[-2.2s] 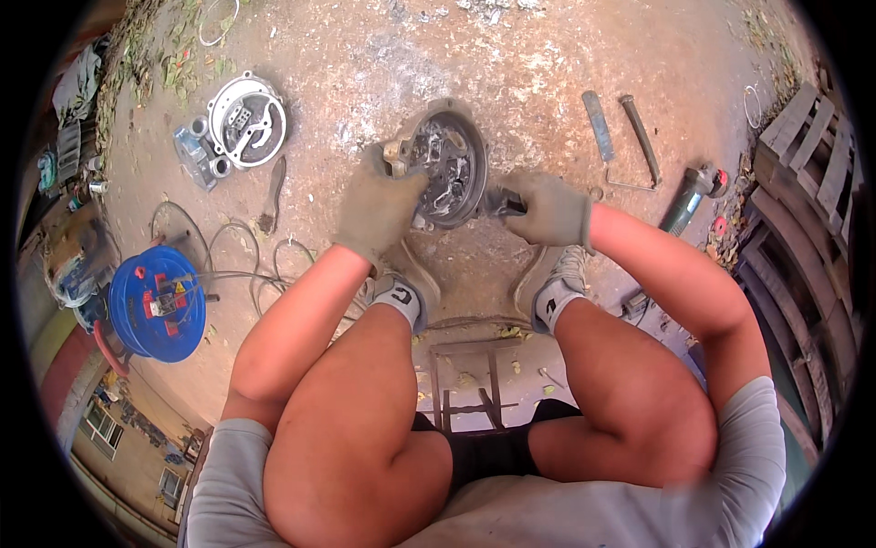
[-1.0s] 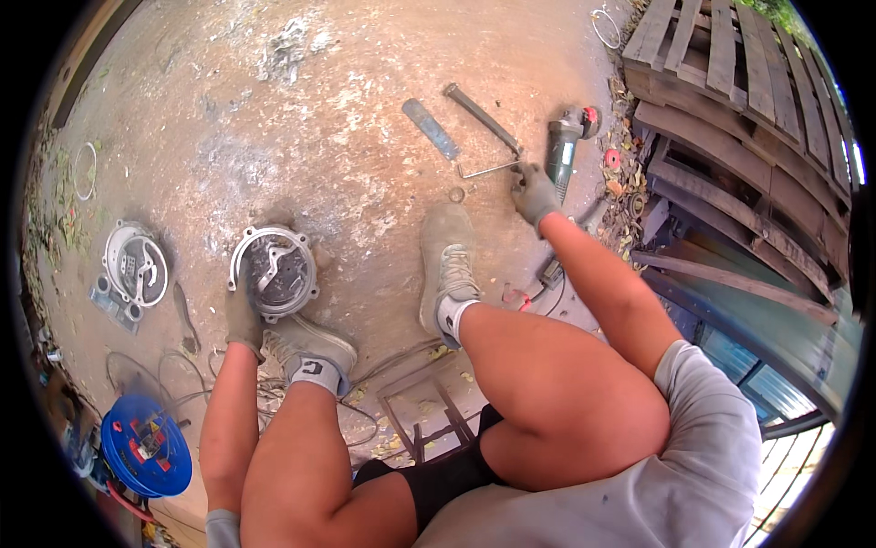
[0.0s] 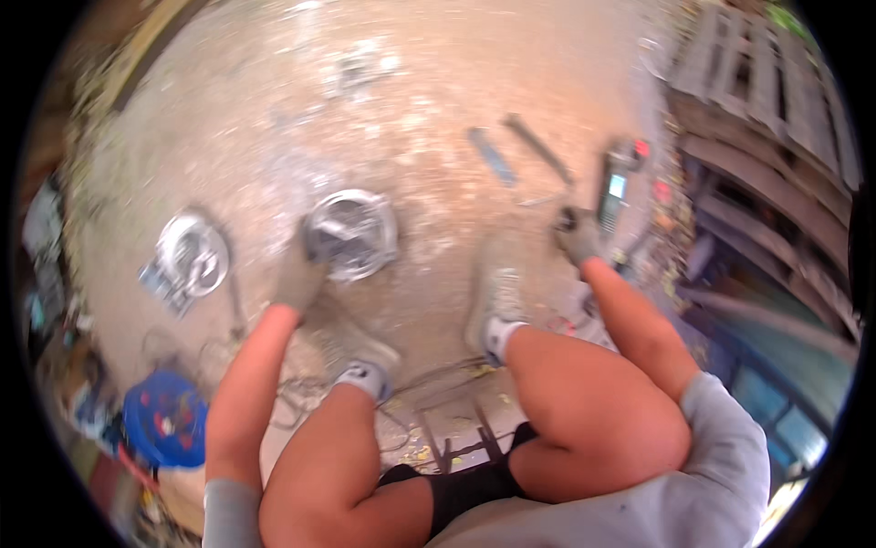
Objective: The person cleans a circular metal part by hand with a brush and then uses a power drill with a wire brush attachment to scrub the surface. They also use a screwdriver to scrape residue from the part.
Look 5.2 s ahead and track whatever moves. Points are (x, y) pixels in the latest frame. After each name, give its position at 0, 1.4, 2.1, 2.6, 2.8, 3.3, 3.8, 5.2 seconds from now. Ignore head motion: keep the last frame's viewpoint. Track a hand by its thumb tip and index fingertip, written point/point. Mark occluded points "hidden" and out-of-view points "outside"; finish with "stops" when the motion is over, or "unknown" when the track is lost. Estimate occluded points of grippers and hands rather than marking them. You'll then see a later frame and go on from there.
round metal pump housing with bolt lugs: (352, 234) (349, 223) (349, 223) (334, 215) (274, 176) (260, 171) stops
round metal valve plate with holes: (200, 260) (232, 270) (458, 255) (468, 246) (462, 242) (425, 278) (354, 264) (363, 264)
green corded power drill: hidden hidden hidden (288, 438) (288, 438) (288, 438) hidden (318, 426)
left hand: (329, 245)/(308, 212) (245, 291)/(249, 271) (347, 274)/(334, 277) (326, 235)/(333, 237) (266, 220)/(265, 216) (383, 250)/(377, 241) (330, 250)/(324, 243) (301, 426)/(308, 418)
right hand: (563, 228)/(571, 212) (510, 199)/(506, 188) (485, 258)/(476, 255) (490, 252)/(481, 248) (486, 251)/(475, 243) (468, 287)/(456, 271) (556, 272)/(554, 262) (738, 311)/(738, 305)

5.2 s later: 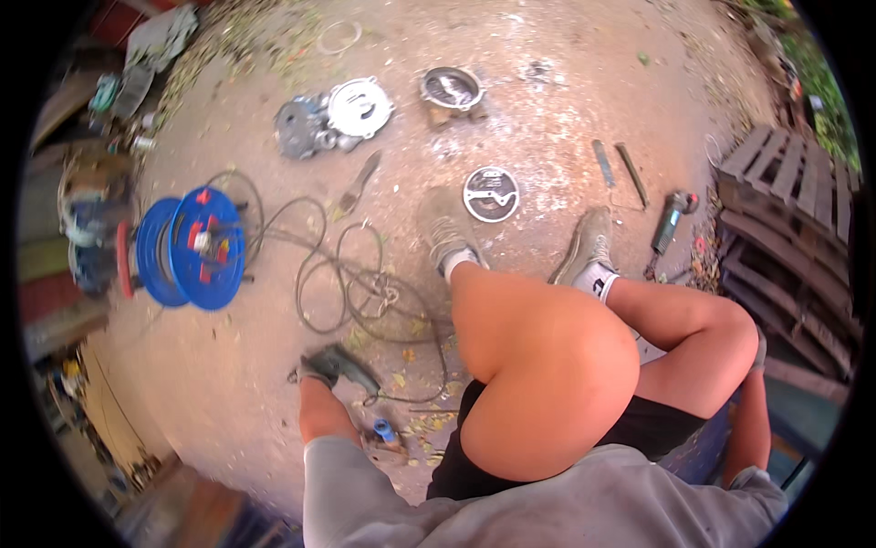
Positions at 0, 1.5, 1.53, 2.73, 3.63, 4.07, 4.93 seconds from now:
green corded power drill: (333, 363) (578, 202) (572, 203) (517, 187) (513, 189) (510, 183) (516, 188)
left hand: (307, 362)/(315, 360) (553, 170)/(573, 188) (548, 172)/(568, 189) (501, 171)/(519, 184) (492, 173)/(509, 183) (490, 168)/(506, 178) (495, 164)/(518, 176)
right hand: (748, 299)/(747, 300) (608, 270)/(595, 259) (602, 271)/(592, 263) (542, 231)/(549, 231) (536, 228)/(543, 229) (534, 221)/(541, 222) (542, 233)/(552, 234)

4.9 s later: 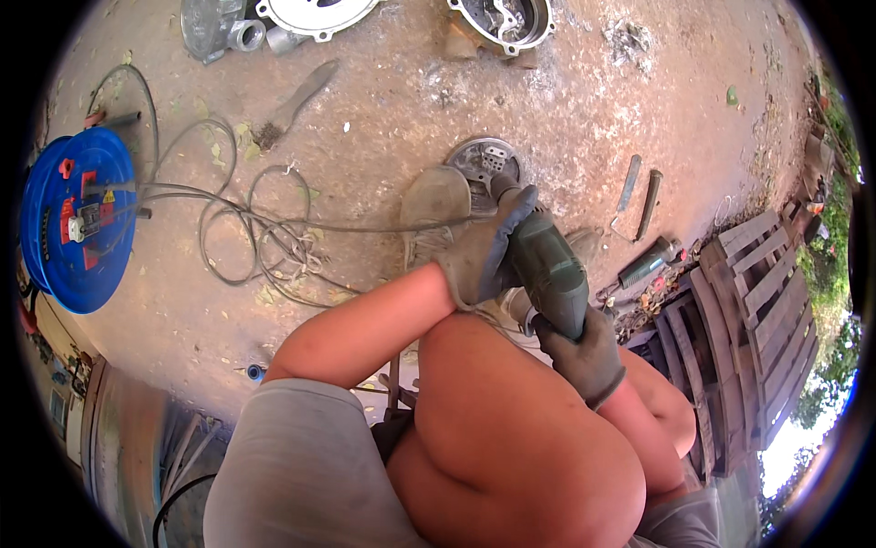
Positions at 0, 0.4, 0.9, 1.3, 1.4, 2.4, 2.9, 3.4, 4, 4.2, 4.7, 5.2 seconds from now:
green corded power drill: (543, 256) (545, 248) (539, 248) (549, 258) (547, 257) (551, 253) (542, 234) (563, 251) (558, 240) stops
left hand: (531, 197)/(549, 213) (522, 181)/(543, 210) (520, 181)/(544, 217) (550, 233)/(549, 209) (542, 222)/(549, 210) (543, 205)/(549, 211) (527, 173)/(550, 203) (546, 185)/(566, 216) (542, 177)/(562, 210) (544, 182)/(561, 214) (543, 179)/(561, 208) (541, 178)/(558, 208)
right hand: (541, 325)/(549, 321) (547, 315)/(551, 312) (536, 318)/(543, 315) (543, 324)/(551, 326) (544, 323)/(551, 325) (549, 322)/(554, 319) (546, 302)/(551, 299) (558, 319)/(559, 313) (557, 306)/(554, 304) stops

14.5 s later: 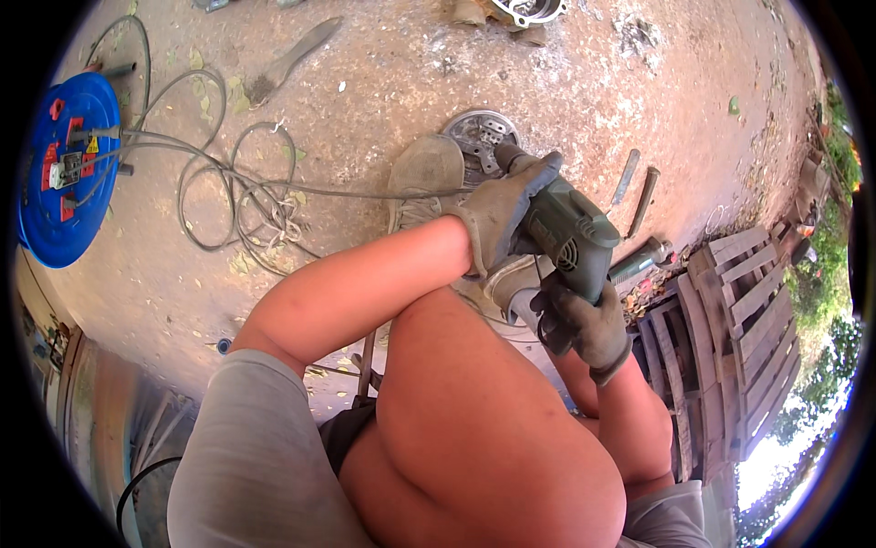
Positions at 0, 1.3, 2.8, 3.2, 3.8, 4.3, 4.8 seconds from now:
green corded power drill: (564, 222) (540, 220) (536, 234) (531, 223) (532, 231) (524, 227) (536, 215)
left hand: (554, 157)/(565, 191) (536, 158)/(543, 182) (533, 168)/(544, 193) (529, 163)/(539, 188) (530, 165)/(539, 191) (519, 162)/(535, 187) (526, 153)/(543, 184)
right hand: (554, 287)/(549, 288) (523, 292)/(515, 289) (519, 303)/(516, 300) (514, 297)/(514, 290) (515, 298)/(519, 296) (510, 294)/(520, 289) (523, 287)/(524, 284)

